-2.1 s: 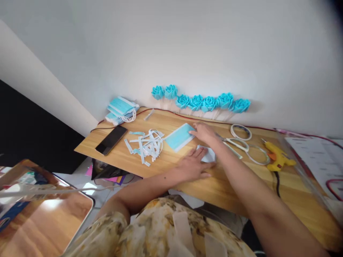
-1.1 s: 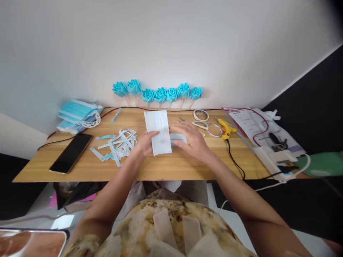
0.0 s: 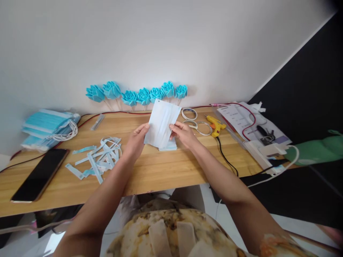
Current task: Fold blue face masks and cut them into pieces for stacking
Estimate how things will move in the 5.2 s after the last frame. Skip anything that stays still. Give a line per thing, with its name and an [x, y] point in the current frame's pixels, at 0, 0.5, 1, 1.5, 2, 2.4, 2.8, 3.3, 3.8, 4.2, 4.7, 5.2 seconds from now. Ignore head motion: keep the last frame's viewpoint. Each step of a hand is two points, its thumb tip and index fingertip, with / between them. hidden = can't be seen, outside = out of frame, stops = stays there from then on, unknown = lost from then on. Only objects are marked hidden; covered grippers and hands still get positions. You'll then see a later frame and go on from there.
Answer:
blue and white face mask without ear loops: [162, 124] [155, 129] [164, 135] [159, 137] [160, 128] [156, 130] [164, 141] [157, 130] [164, 128] [163, 126] [155, 125] [160, 146]
left hand: [151, 125]/[154, 125] [139, 121]/[141, 127] [147, 123]/[155, 132] [149, 124]/[148, 132] [146, 123]/[155, 121] [150, 126]/[140, 113] unknown
right hand: [170, 125]/[167, 127] [167, 129]/[166, 131] [173, 122]/[174, 130] [172, 124]/[172, 134] [172, 123]/[174, 133] [171, 126]/[171, 133] [170, 129]/[168, 123] [173, 121]/[173, 125] [183, 117]/[186, 128] [184, 116]/[186, 127] [182, 118]/[182, 128] [153, 131]/[155, 129]

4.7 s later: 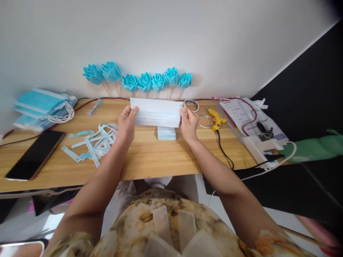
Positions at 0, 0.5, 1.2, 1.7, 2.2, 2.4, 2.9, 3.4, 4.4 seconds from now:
blue and white face mask without ear loops: [157, 113] [160, 134] [155, 124] [154, 129] [154, 134] [155, 134] [155, 126] [152, 122] [158, 111]
left hand: [142, 107]/[140, 111] [147, 111]/[148, 111] [152, 115]/[151, 117] [158, 121]/[156, 121] [155, 116]/[151, 125] [158, 119]/[156, 124] [150, 111]/[151, 117] [144, 107]/[146, 114] [144, 108]/[141, 109]
right hand: [185, 107]/[184, 119] [155, 118]/[157, 117] [164, 109]/[168, 117] [169, 105]/[162, 112] [160, 116]/[164, 121] [160, 116]/[165, 121] [160, 116]/[159, 115] [162, 111]/[163, 118] [178, 101]/[178, 110]

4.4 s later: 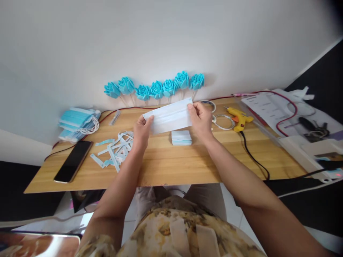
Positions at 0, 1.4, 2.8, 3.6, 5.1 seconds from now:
blue and white face mask without ear loops: [169, 116] [167, 121] [167, 130] [168, 129] [180, 115]
left hand: [155, 115]/[153, 115] [142, 109]/[147, 113] [167, 121]/[165, 125] [166, 120]/[165, 125] [172, 128]/[167, 133]
right hand: [189, 103]/[191, 113] [183, 109]/[186, 117] [173, 117]/[171, 117] [172, 118]/[171, 121] [194, 100]/[191, 106]

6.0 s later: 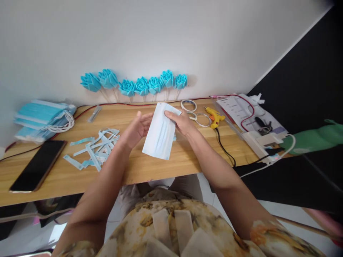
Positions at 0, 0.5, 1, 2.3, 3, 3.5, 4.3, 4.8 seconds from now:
blue and white face mask without ear loops: [162, 131] [156, 127] [155, 127] [153, 127] [156, 119] [156, 117] [151, 110] [153, 105]
left hand: [142, 111]/[154, 117] [149, 116]/[148, 121] [153, 119]/[153, 120] [154, 121]/[152, 119] [152, 118]/[151, 120] [148, 115]/[151, 117] [144, 112]/[149, 114] [148, 115]/[148, 119]
right hand: [164, 112]/[165, 115] [158, 116]/[160, 120] [157, 116]/[159, 120] [159, 112]/[165, 123] [160, 112]/[159, 116] [158, 115]/[158, 117] [159, 115]/[159, 118] [165, 108]/[166, 115]

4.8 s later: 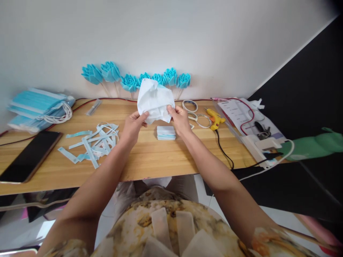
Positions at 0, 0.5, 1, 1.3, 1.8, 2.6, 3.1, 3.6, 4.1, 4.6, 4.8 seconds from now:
blue and white face mask without ear loops: [155, 101] [153, 105] [144, 104] [158, 111] [154, 106] [157, 110] [153, 110] [153, 106] [148, 102] [156, 118] [160, 124]
left hand: [150, 111]/[149, 116] [155, 117]/[150, 114] [148, 113]/[144, 114] [157, 123]/[153, 123] [141, 107]/[138, 107] [139, 105]/[140, 110] [130, 104]/[132, 111] [128, 100]/[123, 100] [145, 107]/[145, 101] [154, 115]/[155, 116] [160, 121]/[159, 122]
right hand: [167, 105]/[168, 112] [162, 109]/[163, 115] [162, 108]/[162, 112] [163, 111]/[170, 87] [173, 100]/[173, 93] [181, 100]/[185, 113] [178, 103]/[181, 114] [179, 101]/[181, 114] [165, 108]/[164, 103] [178, 99]/[165, 97] [169, 106]/[166, 100]

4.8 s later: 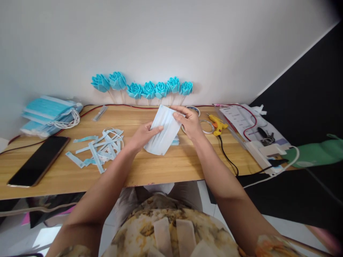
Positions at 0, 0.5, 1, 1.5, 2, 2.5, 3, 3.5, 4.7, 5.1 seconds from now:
blue and white face mask without ear loops: [163, 130] [166, 126] [158, 119] [158, 120] [157, 119] [158, 117] [165, 112] [165, 110] [160, 132] [157, 130]
left hand: [164, 127]/[162, 127] [164, 129]/[159, 126] [141, 110]/[144, 117] [137, 111]/[140, 116] [137, 110]/[139, 117] [139, 110]/[143, 116] [159, 123]/[154, 118] [158, 122]/[154, 119] [158, 124]/[162, 127] [161, 126]/[158, 125]
right hand: [172, 112]/[169, 107] [166, 105]/[180, 111] [179, 106]/[184, 119] [181, 109]/[183, 120] [178, 107]/[177, 119] [177, 107]/[182, 119] [194, 98]/[177, 108] [177, 107]/[175, 115] [165, 122]/[172, 131] [166, 117]/[171, 128]

